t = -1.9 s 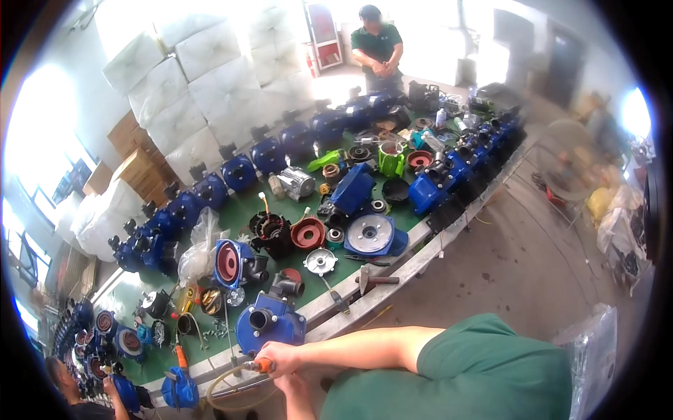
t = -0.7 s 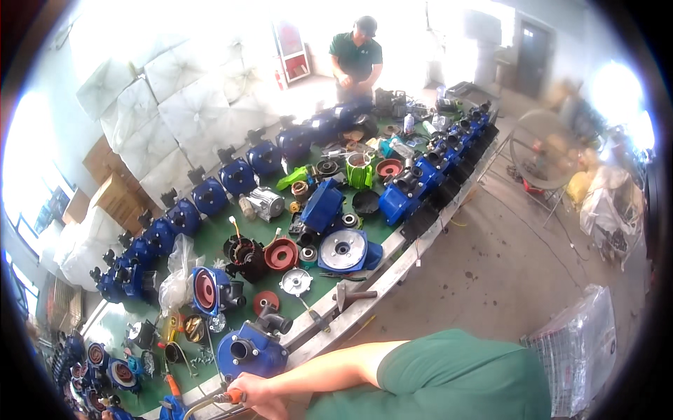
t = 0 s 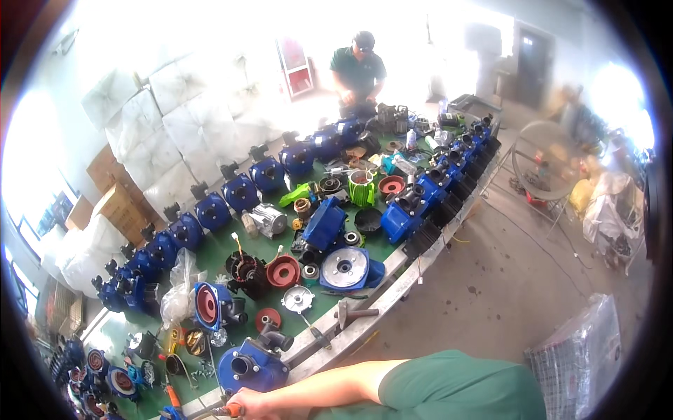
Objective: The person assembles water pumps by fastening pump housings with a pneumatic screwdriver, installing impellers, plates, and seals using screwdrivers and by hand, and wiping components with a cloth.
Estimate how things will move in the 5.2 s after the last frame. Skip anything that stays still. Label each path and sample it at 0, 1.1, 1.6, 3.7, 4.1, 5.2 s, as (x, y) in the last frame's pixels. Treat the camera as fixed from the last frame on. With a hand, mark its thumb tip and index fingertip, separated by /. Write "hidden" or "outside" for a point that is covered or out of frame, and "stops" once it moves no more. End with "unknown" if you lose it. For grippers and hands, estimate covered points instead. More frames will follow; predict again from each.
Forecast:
orange pneumatic screwdriver: (234, 409) (241, 382) (271, 351) (254, 378) (263, 361) (225, 350)
left hand: (261, 402)/(259, 403) (270, 407)/(259, 406) (270, 405)/(263, 405) (279, 378)/(279, 369) (279, 370)/(284, 361) outside
right hand: (244, 416)/(235, 414) (252, 397)/(234, 386) (280, 361)/(272, 348) (257, 385)/(248, 377) (261, 372)/(252, 358) (237, 362)/(235, 352)

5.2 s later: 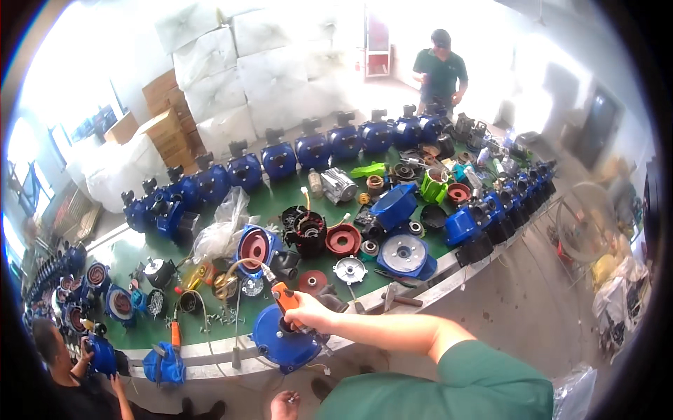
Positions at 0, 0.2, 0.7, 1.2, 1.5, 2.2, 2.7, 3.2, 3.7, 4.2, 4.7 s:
orange pneumatic screwdriver: (286, 301) (282, 306) (294, 308) (298, 305) (290, 312) (219, 334) (194, 348) (197, 348) (193, 344) stops
left hand: (285, 391)/(288, 392) (274, 407)/(269, 402) (245, 352)/(243, 349) (235, 323)/(230, 320) (250, 343)/(242, 333) (241, 357)/(219, 341) (208, 355)/(196, 353) (202, 356)/(194, 353) (273, 333)/(261, 310) (292, 323)/(281, 306) (279, 322)/(272, 305)
right hand: (285, 317)/(284, 306) (284, 320)/(281, 306) (299, 317)/(297, 303) (303, 319)/(303, 303) (294, 325)/(293, 306) (217, 329)/(221, 318) (309, 316)/(305, 308) (382, 361)/(389, 358) (370, 352)/(372, 347) (324, 343)/(319, 328) (306, 346)/(297, 334)

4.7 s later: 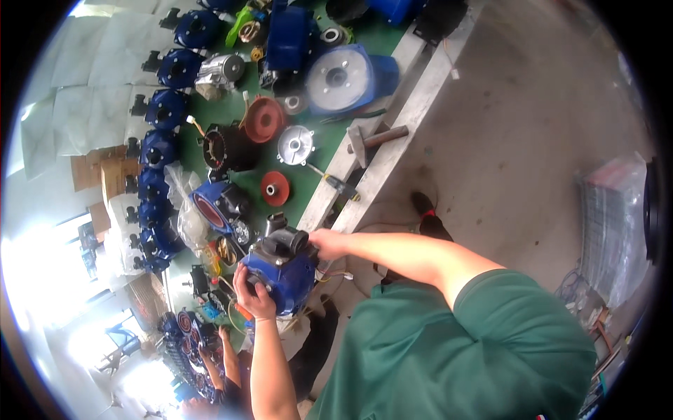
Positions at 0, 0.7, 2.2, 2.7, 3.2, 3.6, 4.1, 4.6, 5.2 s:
blue pump housing with black pipe fittings: (278, 273) (279, 245) (288, 261) (291, 264) (286, 274) (291, 271) (213, 297) (282, 219) (249, 106)
pump motor body with blue flange and red impeller: (302, 286) hidden (316, 278) hidden hidden hidden (276, 296) stops
left hand: (259, 282)/(245, 268) (254, 274)/(245, 266) (281, 272)/(291, 259) (296, 282)/(297, 266) (301, 288)/(306, 272) (319, 296)/(318, 287) (250, 318)/(247, 316) (271, 264)/(255, 256) (300, 297)/(287, 292)
right hand: (319, 254)/(303, 250) (310, 239)/(300, 233) (310, 226)/(311, 216) (310, 213)/(311, 207) (257, 214)/(272, 189) (247, 218)/(259, 211) (158, 188)/(168, 198) (378, 151)/(379, 145) (319, 97)/(318, 102)

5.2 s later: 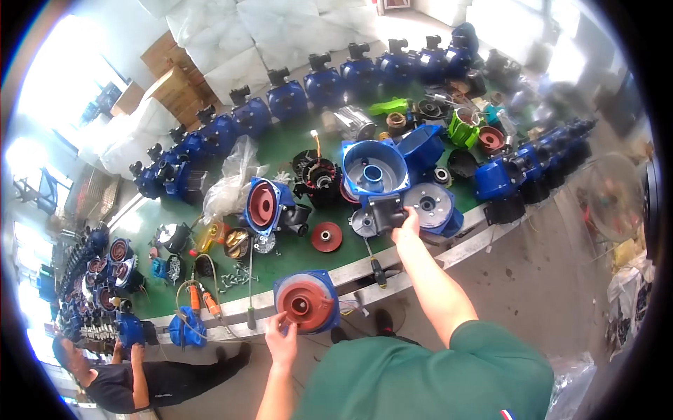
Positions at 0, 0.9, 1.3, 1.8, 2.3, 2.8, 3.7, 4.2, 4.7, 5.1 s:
blue pump housing with black pipe fittings: (374, 173) (360, 163) stops
round red diffuser plate: (302, 302) (305, 303) (307, 302) (282, 284) (314, 287) (330, 273) (357, 157) stops
left hand: (294, 325)/(286, 314) (313, 315)/(296, 295) (310, 310)/(299, 295) (261, 279)/(277, 263) (304, 283)/(319, 272) (316, 285)/(323, 276) (328, 415)/(327, 415) (312, 382)/(309, 383) (288, 351)/(286, 348) (277, 354)/(273, 349)
right hand: (406, 205)/(402, 207) (403, 220)/(403, 224) (350, 278)/(348, 276) (310, 312)/(295, 252) (322, 304)/(316, 270) (341, 296)/(329, 258) (357, 170)/(365, 146) (370, 198)/(371, 189) (358, 281)/(359, 266) (332, 288)/(334, 269)

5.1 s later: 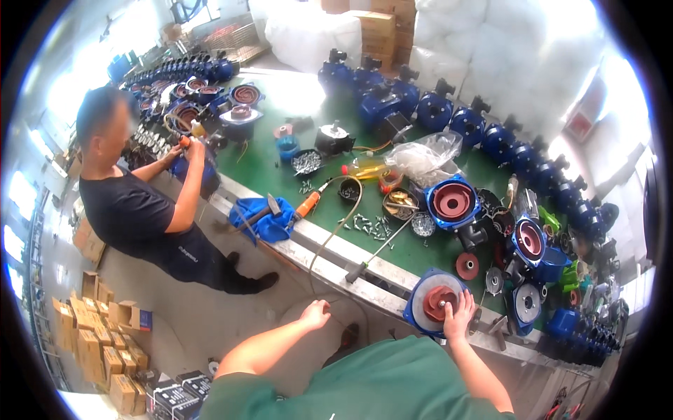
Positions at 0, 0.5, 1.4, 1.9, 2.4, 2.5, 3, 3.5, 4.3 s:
left hand: (329, 315)/(327, 307) (360, 290)/(362, 277) (365, 279)/(358, 271) (378, 266)/(375, 258) (427, 277)/(423, 278) (425, 278)/(420, 281) (420, 277)/(417, 276) (426, 281)/(416, 265) (431, 285)/(415, 264)

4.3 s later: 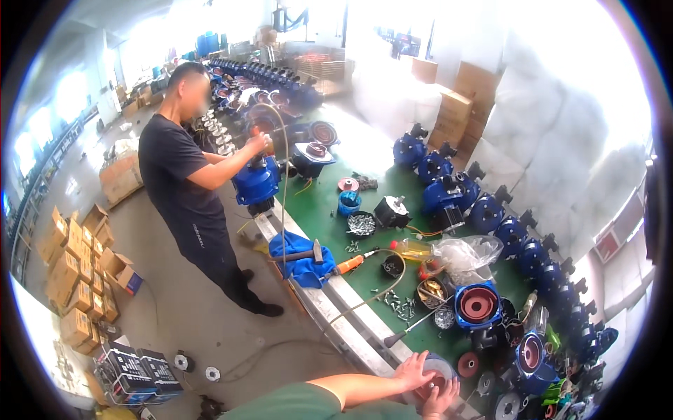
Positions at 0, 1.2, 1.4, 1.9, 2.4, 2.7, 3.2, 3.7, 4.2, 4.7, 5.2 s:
pump motor body with blue flange and red impeller: (432, 381) (409, 375) (407, 373) (418, 376) (425, 378) (428, 382) (433, 384) stops
left hand: (435, 372)/(427, 350) (411, 366)/(404, 346) (367, 367)/(360, 357) (310, 397)/(302, 390) (299, 400)/(291, 393) (291, 391)/(284, 384) (287, 381)/(282, 373) (289, 375)/(285, 367) (293, 377)/(290, 368) (286, 374)/(282, 366) (294, 373)/(290, 366)
right hand: (436, 386)/(450, 378) outside outside (436, 407)/(454, 383) (426, 396)/(425, 374) (429, 398)/(427, 377) (427, 396)/(437, 373) (426, 397)/(445, 378) (420, 383)/(437, 368) (426, 380)/(432, 375) (427, 381)/(431, 376)

